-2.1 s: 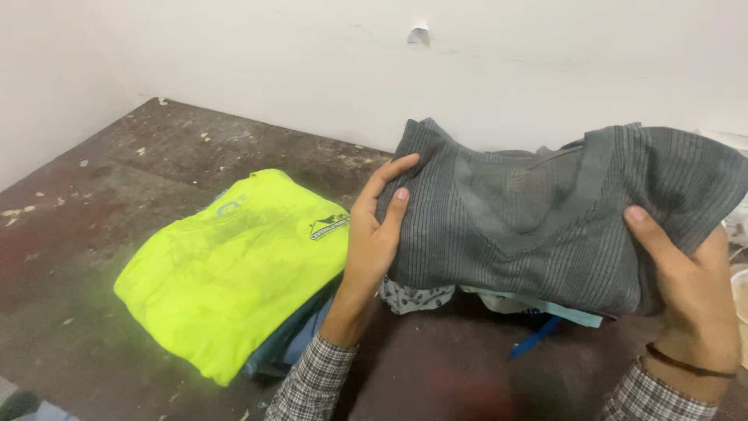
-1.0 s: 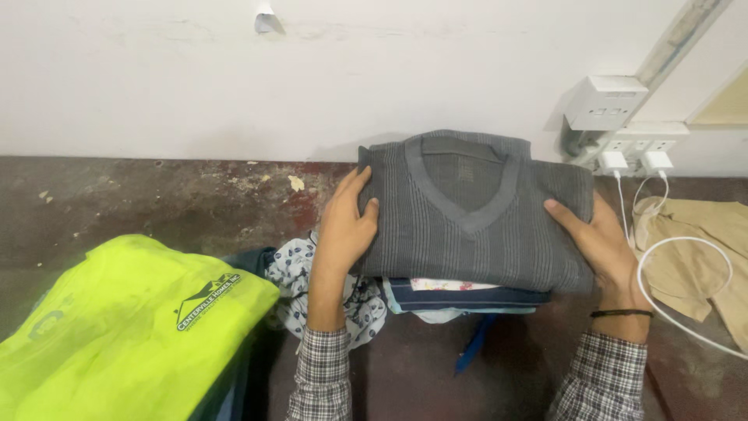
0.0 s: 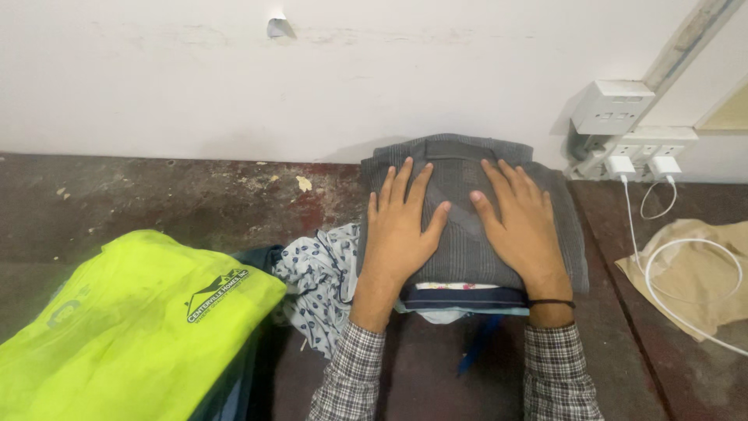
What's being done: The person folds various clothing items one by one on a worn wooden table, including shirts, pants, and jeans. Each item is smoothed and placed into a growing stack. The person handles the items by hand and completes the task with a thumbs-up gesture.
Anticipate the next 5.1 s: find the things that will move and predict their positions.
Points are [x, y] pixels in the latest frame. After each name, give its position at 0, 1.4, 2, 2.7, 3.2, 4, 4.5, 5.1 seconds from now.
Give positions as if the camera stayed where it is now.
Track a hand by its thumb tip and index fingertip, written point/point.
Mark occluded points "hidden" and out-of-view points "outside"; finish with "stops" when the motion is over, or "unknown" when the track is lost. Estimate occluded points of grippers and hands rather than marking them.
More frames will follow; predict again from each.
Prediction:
neon yellow T-shirt: [131, 330] [131, 330] [129, 345] [96, 367] [107, 363] [240, 279] [369, 227] [431, 207]
left hand: [447, 206]/[427, 164] [270, 278]/[256, 243] [244, 311]/[222, 264] [127, 271]/[110, 242] [158, 269]/[143, 228] [226, 286]/[205, 225] [313, 248]/[345, 229] [329, 250]/[338, 227]
right hand: [472, 195]/[486, 162] [298, 231]/[283, 221] [236, 280]/[242, 252] [226, 266]/[229, 226] [273, 227]/[239, 240] [287, 253]/[282, 197] [353, 250]/[349, 162] [435, 220]/[449, 149]

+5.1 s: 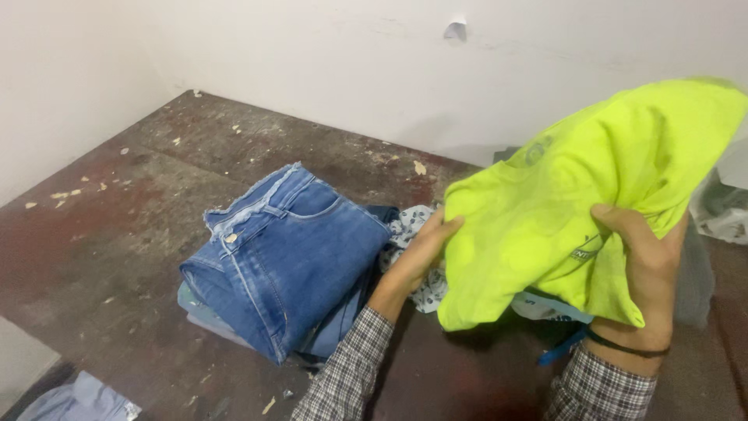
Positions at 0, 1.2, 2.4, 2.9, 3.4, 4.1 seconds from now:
neon yellow T-shirt: [573, 205] [662, 204] [598, 221] [571, 219] stops
left hand: [459, 220]/[464, 205] [522, 153]/[539, 123] [563, 187]/[566, 158] [576, 201]/[559, 158] [587, 216]/[577, 174] [470, 199]/[466, 168]
right hand: [603, 203]/[633, 148] outside [664, 223]/[687, 178] [640, 202]/[662, 184] [602, 202]/[625, 176] [492, 183]/[491, 163]

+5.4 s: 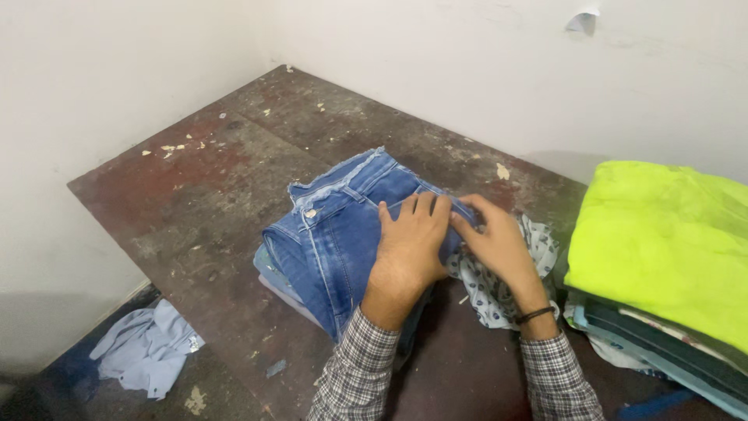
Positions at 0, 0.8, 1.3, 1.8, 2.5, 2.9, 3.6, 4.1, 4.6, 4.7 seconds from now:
blue jeans with frayed waistband: [356, 234] [349, 199] [497, 187] [589, 212] [581, 215] [669, 255] outside outside outside outside
left hand: [445, 259]/[444, 203] [380, 180]/[377, 145] [511, 248]/[538, 194] [483, 171]/[450, 129] [505, 180]/[473, 100] [559, 243]/[573, 128] outside outside/[711, 135] [740, 215]/[732, 167] outside
right hand: [452, 218]/[455, 204] [476, 192]/[463, 179] [523, 207]/[502, 168] [651, 200]/[607, 174] [639, 209]/[670, 159] outside outside outside outside outside

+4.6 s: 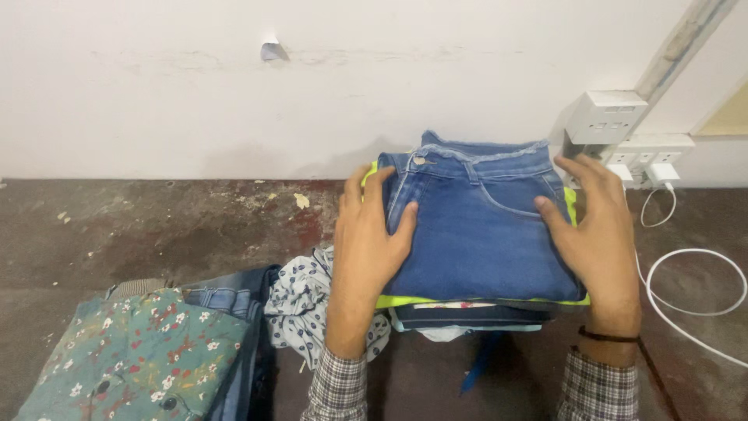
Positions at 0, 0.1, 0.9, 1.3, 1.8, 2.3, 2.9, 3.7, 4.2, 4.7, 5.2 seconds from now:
teal floral shirt: [134, 363] [134, 363] [134, 363] [134, 363] [134, 363] [134, 363] [140, 366] [134, 360] [234, 320] [311, 228] [273, 253]
left hand: [415, 201]/[393, 162] [420, 200]/[398, 157] [447, 209]/[435, 159] [440, 210]/[427, 166] [415, 228]/[404, 190] [228, 310]/[210, 270] [193, 337]/[181, 305] [100, 343]/[93, 306] [77, 322]/[91, 267] [89, 296]/[86, 264] [86, 293]/[41, 246]
right hand: [539, 201]/[564, 156] [543, 194]/[561, 150] [489, 199]/[503, 152] [461, 204]/[471, 163] [451, 213]/[456, 175] [247, 302]/[237, 271] [220, 331]/[222, 298] [171, 315]/[173, 277] [220, 282]/[205, 274] [325, 243]/[279, 223] [315, 229]/[289, 226]

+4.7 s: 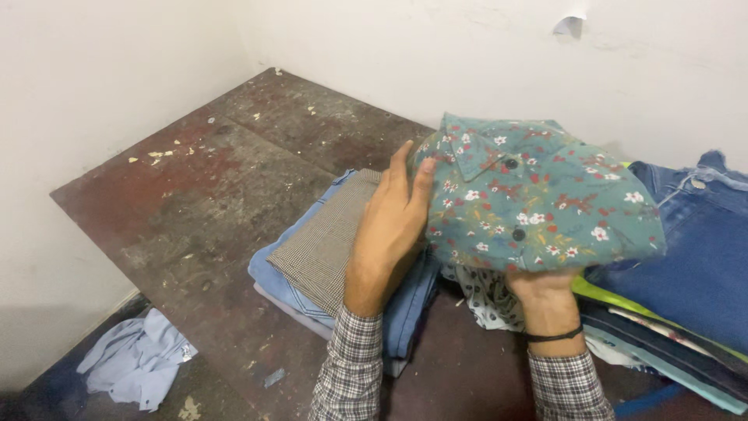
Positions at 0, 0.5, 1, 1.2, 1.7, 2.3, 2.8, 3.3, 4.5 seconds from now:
teal floral shirt: [532, 199] [491, 204] [509, 213] [547, 217] [692, 261] outside outside [712, 252] [712, 252]
left hand: [425, 165]/[406, 145] [423, 163]/[406, 119] [450, 172]/[432, 114] [483, 180]/[466, 118] [607, 224]/[615, 144] outside [723, 208]/[742, 161] outside [732, 257]/[745, 207]
right hand: [583, 211]/[539, 178] [578, 196]/[542, 185] [563, 204]/[596, 152] [611, 207]/[673, 148] outside outside outside outside outside

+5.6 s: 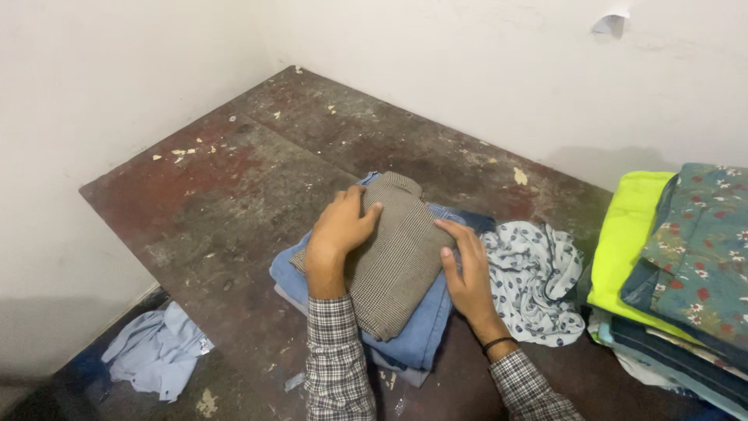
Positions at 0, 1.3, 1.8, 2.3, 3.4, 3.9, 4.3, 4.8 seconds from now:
brown checked trousers: [386, 255] [397, 245] [500, 221] [616, 186] [561, 187] [541, 217] [584, 238] [652, 237]
left hand: [376, 206]/[357, 188] [417, 203]/[386, 134] [476, 162]/[440, 109] [506, 180]/[472, 125] [486, 167]/[451, 112] [501, 183]/[464, 118] [552, 196]/[511, 127] [579, 198]/[529, 134]
right hand: [443, 249]/[440, 223] [451, 247]/[451, 219] [607, 241]/[542, 204] [676, 217]/[637, 183] [687, 228]/[743, 161] [659, 237]/[635, 189] [733, 220]/[657, 196] outside

